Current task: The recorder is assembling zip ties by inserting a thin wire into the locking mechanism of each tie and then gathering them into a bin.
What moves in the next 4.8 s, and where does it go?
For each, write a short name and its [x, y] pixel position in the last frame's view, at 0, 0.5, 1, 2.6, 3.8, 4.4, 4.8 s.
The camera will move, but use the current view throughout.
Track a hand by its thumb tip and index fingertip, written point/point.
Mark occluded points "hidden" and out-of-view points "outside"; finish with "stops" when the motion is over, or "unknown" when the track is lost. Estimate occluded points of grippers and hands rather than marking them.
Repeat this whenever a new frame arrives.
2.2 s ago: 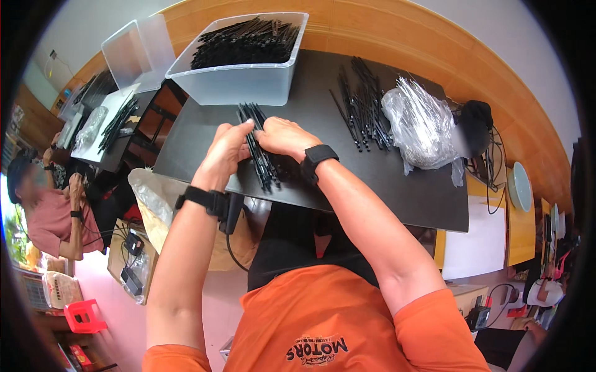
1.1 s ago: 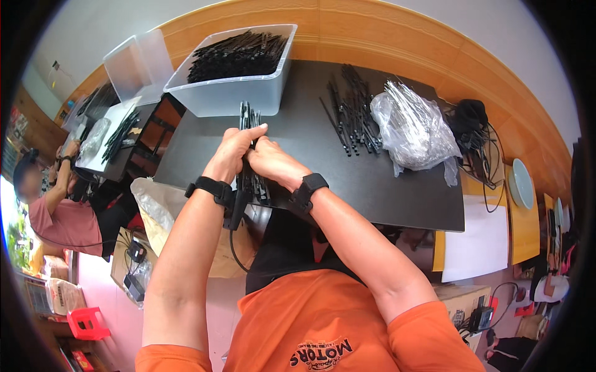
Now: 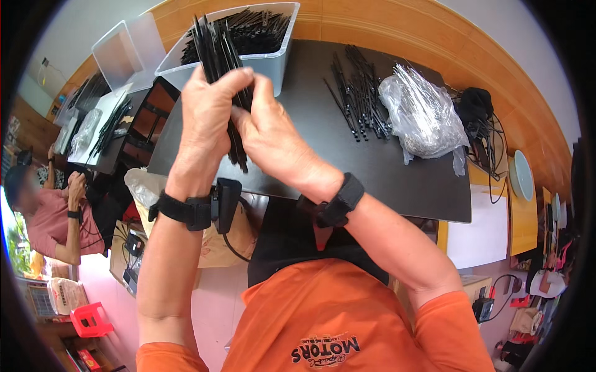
bundle of black ties: [224, 91] [234, 96] [211, 57] [229, 29] hidden hidden hidden
left hand: [247, 73]/[238, 65] [259, 95]/[242, 82] [228, 55]/[229, 37] [230, 45]/[217, 31] [324, 194]/[315, 200] [344, 231]/[340, 221] [357, 222]/[352, 218]
right hand: [235, 106]/[248, 81] [247, 132]/[233, 93] [237, 117]/[249, 63] [258, 15]/[266, 19] outside [258, 195]/[232, 163] [367, 217]/[351, 188]

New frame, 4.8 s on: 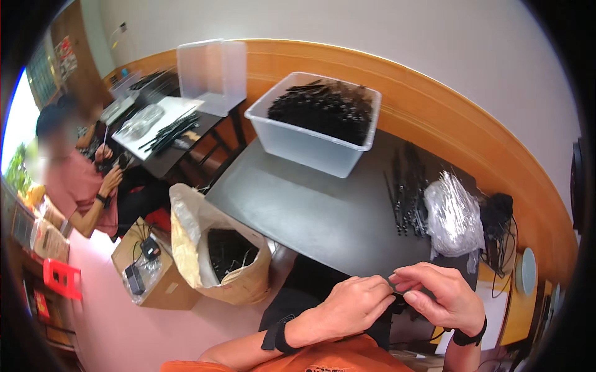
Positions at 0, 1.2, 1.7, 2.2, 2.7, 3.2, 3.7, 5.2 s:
left hand: [392, 299]/[388, 296] [364, 266]/[362, 265] [373, 263]/[370, 265] [384, 281]/[373, 286] [350, 360]/[356, 354] [374, 353]/[379, 341] [391, 368]/[395, 360] [375, 362]/[379, 354]
right hand: [407, 297]/[403, 275] [367, 112]/[365, 109] [330, 94]/[337, 88] [350, 174]/[347, 143] [379, 334]/[387, 321] [382, 361]/[380, 355] [374, 369]/[360, 344] [366, 371]/[359, 336]

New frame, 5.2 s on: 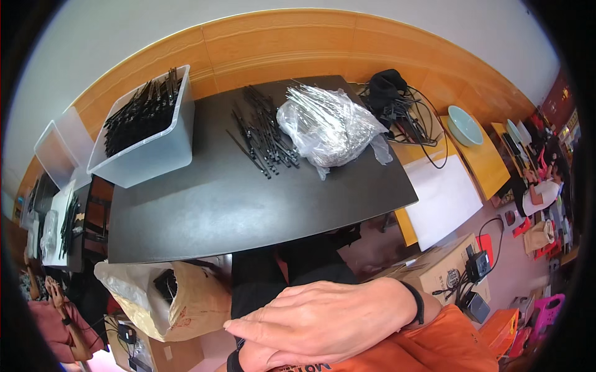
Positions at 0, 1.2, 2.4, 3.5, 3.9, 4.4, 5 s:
black hinged tie: hidden hidden hidden [263, 195] [248, 206] [248, 212] [231, 211]
left hand: [316, 329]/[317, 316] [271, 265]/[268, 255] [272, 263]/[271, 256] [242, 200]/[243, 177] [250, 208]/[260, 220] [251, 215]/[250, 231] [231, 211]/[233, 228]
right hand: [288, 356]/[245, 323] [242, 114]/[259, 113] [260, 146]/[276, 144] [285, 181]/[300, 189] [244, 181]/[255, 194] [255, 176]/[258, 185] [326, 107]/[331, 102]

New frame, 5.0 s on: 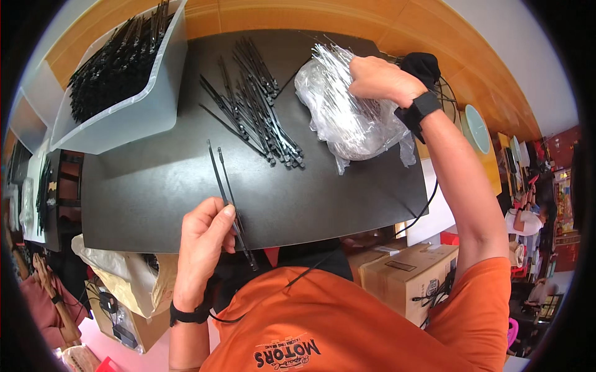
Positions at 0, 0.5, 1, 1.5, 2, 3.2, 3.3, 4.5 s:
black hinged tie: [230, 205] [235, 207] [234, 206] [235, 207] [236, 206] [220, 253] [220, 254] [218, 266]
thin silver wire: hidden hidden hidden hidden [405, 109] [257, 233] [258, 234] [247, 237]
left hand: [230, 205]/[231, 225] [236, 209]/[234, 227] [235, 208]/[235, 225] [235, 208]/[235, 225] [236, 207]/[236, 226] [203, 233]/[219, 228] [204, 234]/[220, 229] [189, 246]/[207, 233]
right hand: [364, 84]/[369, 79] [363, 96]/[370, 93] [362, 89]/[373, 95] [382, 101]/[385, 105] [407, 107]/[415, 116] [263, 236]/[262, 237] [263, 236]/[263, 237] [250, 233]/[251, 234]

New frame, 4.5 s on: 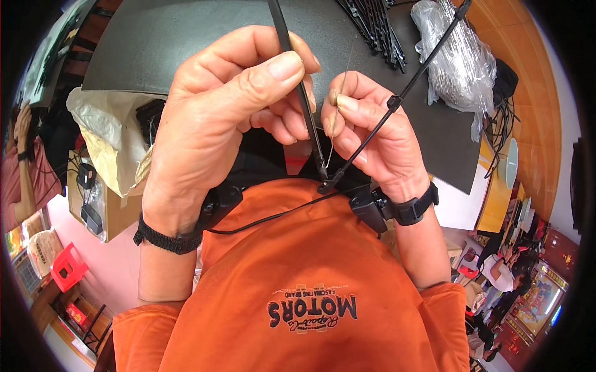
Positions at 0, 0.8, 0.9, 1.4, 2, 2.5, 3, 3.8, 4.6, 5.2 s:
black hinged tie: [305, 107] [324, 85] [324, 82] [325, 67] [338, 72] [353, 77] [283, 43] [256, 21] stops
thin silver wire: [339, 100] [354, 75] [352, 74] [349, 65] [361, 78] [380, 80] [287, 43] [244, 29] stops
black hinged tie: hidden hidden hidden hidden hidden hidden hidden [355, 22] [376, 81] [358, 66]
black hinged tie: hidden hidden hidden hidden hidden hidden hidden [339, 6] [322, 6] [322, 6]
left hand: [286, 51]/[307, 59] [342, 91]/[337, 101] [341, 86]/[335, 101] [339, 70]/[336, 86] [341, 90]/[335, 99] [347, 93]/[343, 101] [281, 63]/[271, 75] [329, 59]/[331, 64] [376, 102]/[374, 116] [368, 72]/[358, 96]
right hand: [349, 96]/[342, 101] [367, 61]/[362, 73] [368, 62]/[360, 70] [377, 66]/[363, 66] [370, 69]/[359, 65] [375, 80]/[377, 77] [370, 50]/[371, 41] [376, 50]/[382, 62] [385, 55]/[391, 79] [451, 55]/[440, 58]

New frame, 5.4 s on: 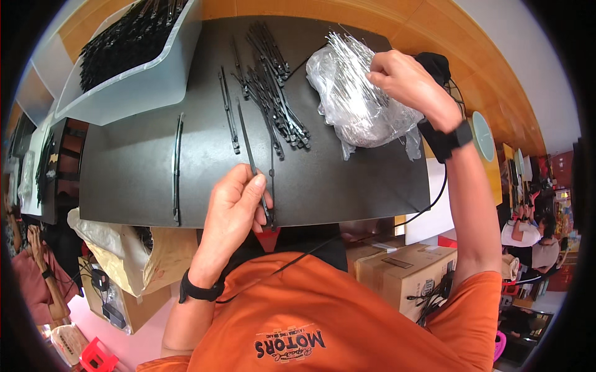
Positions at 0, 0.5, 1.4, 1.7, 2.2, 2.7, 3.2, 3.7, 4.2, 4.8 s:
black hinged tie: [255, 171] [254, 174] [255, 176] [250, 177] [242, 179] [240, 175] [213, 181] [217, 195] [221, 205] [215, 208]
thin silver wire: hidden hidden [392, 41] [400, 57] [409, 79] [401, 55] [285, 166] [279, 184] [265, 194] [265, 195]
left hand: [263, 175]/[264, 191] [262, 187]/[261, 195] [261, 191]/[255, 199] [258, 190]/[255, 201] [251, 187]/[252, 198] [250, 188]/[252, 197] [222, 186]/[233, 189] [213, 192]/[229, 190] [213, 201]/[233, 198] [206, 212]/[226, 204]
right hand: [379, 75]/[384, 74] [378, 82]/[386, 79] [389, 49]/[391, 59] [402, 64]/[407, 76] [411, 86]/[419, 100] [401, 65]/[406, 77] [292, 160]/[288, 164] [283, 174]/[279, 181] [274, 186]/[263, 188] [273, 184]/[263, 190]

